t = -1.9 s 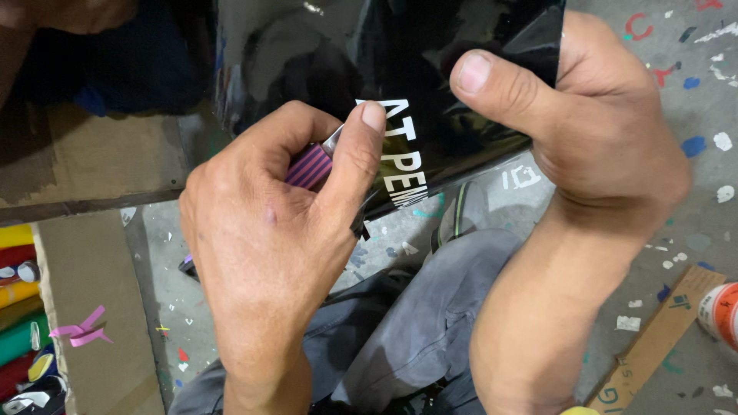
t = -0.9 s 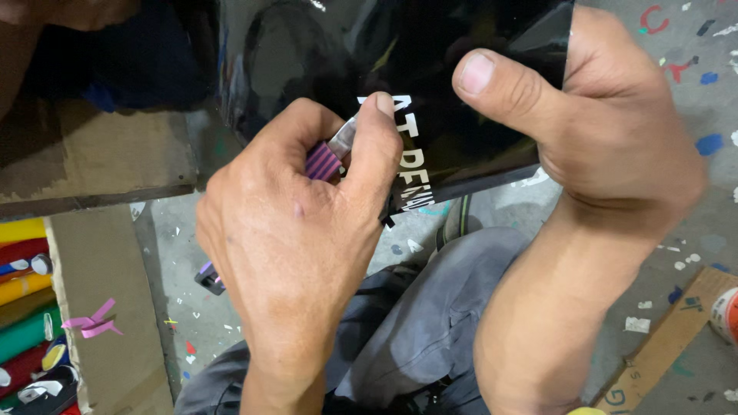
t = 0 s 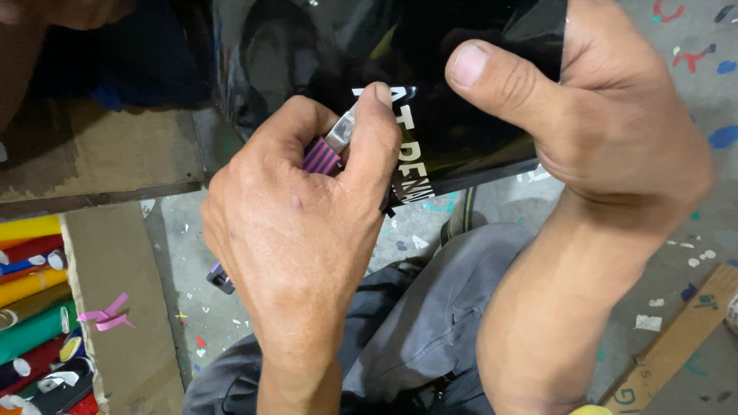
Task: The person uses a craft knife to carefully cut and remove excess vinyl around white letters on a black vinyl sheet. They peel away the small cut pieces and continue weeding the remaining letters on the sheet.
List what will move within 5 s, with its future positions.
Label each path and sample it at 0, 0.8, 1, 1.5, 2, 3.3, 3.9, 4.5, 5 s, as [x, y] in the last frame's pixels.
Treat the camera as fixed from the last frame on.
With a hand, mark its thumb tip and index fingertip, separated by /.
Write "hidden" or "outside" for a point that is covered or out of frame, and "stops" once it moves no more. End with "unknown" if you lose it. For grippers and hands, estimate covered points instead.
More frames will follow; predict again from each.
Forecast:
black vinyl sheet with white letters: [386, 75] [389, 67] [388, 63] [388, 71] [409, 62] outside outside outside outside
purple craft knife: [319, 158] [314, 152] [312, 159] [216, 217] [311, 205] [334, 243] [355, 250] [609, 55] [510, 51]
clump of black vinyl scraps: [387, 206] [382, 198] [371, 202] [253, 257] [348, 253] [291, 205] [282, 222] [259, 204] [294, 201]
left hand: [382, 89]/[337, 159] [388, 79]/[335, 158] [378, 85]/[333, 170] [247, 159]/[236, 162] [342, 160]/[336, 158] [302, 148]/[317, 165] [304, 151]/[321, 172] [224, 178]/[336, 72] [318, 138]/[377, 90]
right hand: [470, 68]/[467, 59] [459, 62]/[463, 50] [460, 60]/[464, 65] [475, 65]/[460, 35] [494, 48]/[470, 40] [326, 245]/[351, 208] [366, 259]/[373, 208] [576, 70]/outside [503, 58]/outside

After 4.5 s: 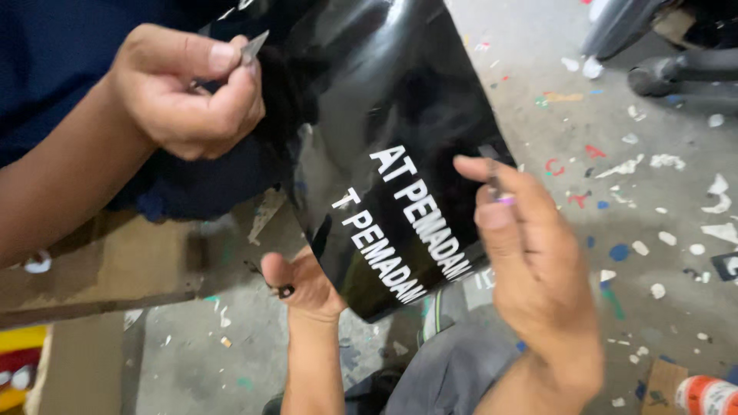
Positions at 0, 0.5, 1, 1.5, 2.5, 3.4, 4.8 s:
black vinyl sheet with white letters: [375, 138] [375, 124] [387, 143] [382, 149] [381, 154] [383, 157] [392, 166]
purple craft knife: [503, 198] [455, 195] [446, 197] [448, 200] [445, 200] [448, 197] hidden
clump of black vinyl scraps: [280, 288] [307, 285] [304, 296] [298, 302] stops
left hand: [259, 266]/[343, 194] [330, 238]/[371, 207] [330, 245]/[372, 214] [323, 254]/[372, 221] [323, 260]/[372, 239] [324, 260]/[369, 237] [328, 263]/[364, 234]
right hand: [488, 205]/[478, 162] [452, 198]/[444, 146] [442, 201]/[432, 154] [444, 205]/[432, 157] [447, 203]/[430, 154] [450, 202]/[432, 150] [455, 213]/[434, 166]

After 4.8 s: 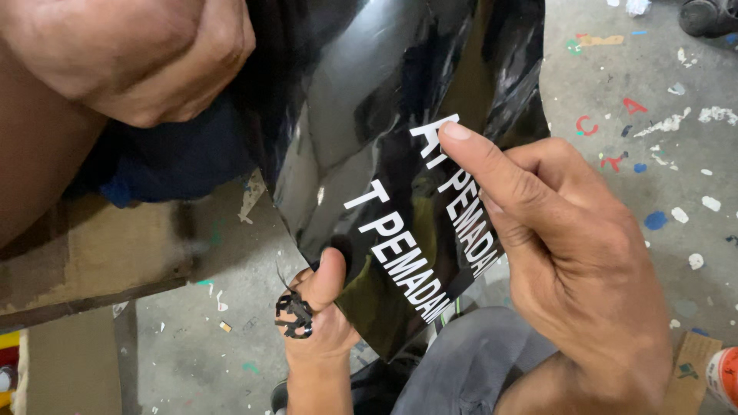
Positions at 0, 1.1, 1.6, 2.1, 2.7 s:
black vinyl sheet with white letters: [398, 138] [404, 146] [390, 129] [390, 122] [398, 115]
purple craft knife: hidden [487, 183] [557, 134] [501, 160] [526, 184]
clump of black vinyl scraps: [294, 314] [294, 306] [298, 305] [293, 310] [296, 275]
left hand: [328, 260]/[368, 222] [326, 251]/[359, 210] [323, 247]/[347, 204] [251, 241]/[312, 174] [286, 211]/[375, 158]
right hand: [484, 198]/[459, 140] [498, 190]/[471, 113] [580, 105]/[569, 107] [512, 154]/[518, 138] [484, 148]/[501, 130]

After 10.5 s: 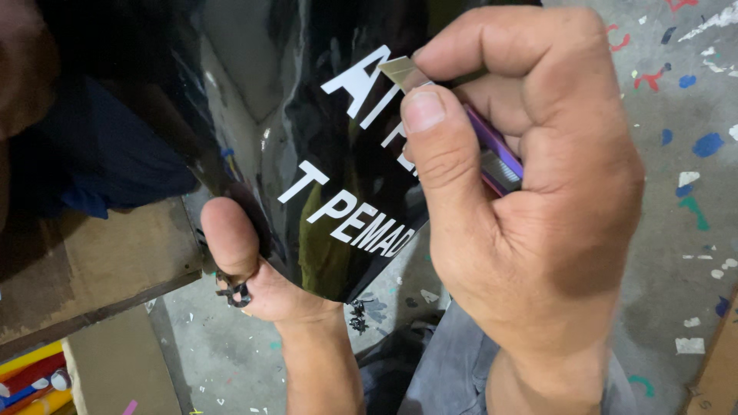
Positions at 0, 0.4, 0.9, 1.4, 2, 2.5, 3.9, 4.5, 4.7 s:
black vinyl sheet with white letters: [306, 104] [309, 103] [306, 102] [306, 101] [305, 100] [302, 106] [347, 52] [349, 56] [352, 57]
purple craft knife: [490, 141] [489, 137] [495, 133] [497, 136] [517, 108] [490, 106] outside [508, 229] [497, 220]
clump of black vinyl scraps: [234, 289] [236, 289] [234, 287] [234, 289] [229, 290] [236, 293] [235, 336] [263, 326] [264, 330]
left hand: [199, 220]/[276, 148] [203, 220]/[279, 149] [205, 216]/[278, 148] [203, 215]/[276, 150] [201, 222]/[266, 149] [212, 226]/[264, 152] outside outside outside
right hand: [431, 88]/[461, 69] [434, 86]/[463, 67] [431, 79]/[461, 68] [435, 80]/[462, 69] [437, 65]/[483, 26] [398, 61]/outside outside [408, 200]/[407, 94] [398, 198]/[399, 85]

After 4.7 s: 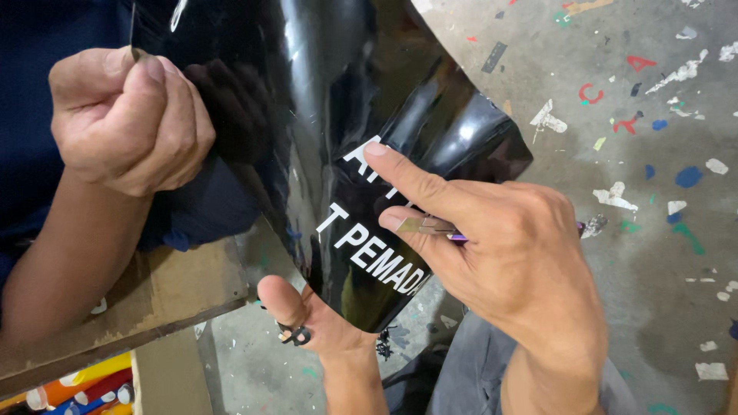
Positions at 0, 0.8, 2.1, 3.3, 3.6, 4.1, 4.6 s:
black vinyl sheet with white letters: [352, 127] [358, 139] [354, 148] [344, 125] [355, 129] [345, 140] [344, 146]
purple craft knife: [458, 235] [583, 163] [584, 172] [495, 202] [422, 212] [398, 240] [386, 238]
clump of black vinyl scraps: [293, 334] [293, 340] [308, 365] [267, 301] [300, 293] [296, 289] [299, 283]
left hand: [175, 56]/[148, 44] [153, 51]/[129, 39] [125, 50]/[102, 41] [231, 181]/[262, 166] [307, 227]/[328, 214] [310, 225]/[321, 216] [315, 222]/[323, 223]
right hand: [388, 224]/[378, 148] [533, 136]/[525, 134] [509, 166]/[532, 184] [461, 182]/[486, 162] [420, 220]/[399, 167] [363, 233]/[351, 210] [357, 225]/[347, 207]

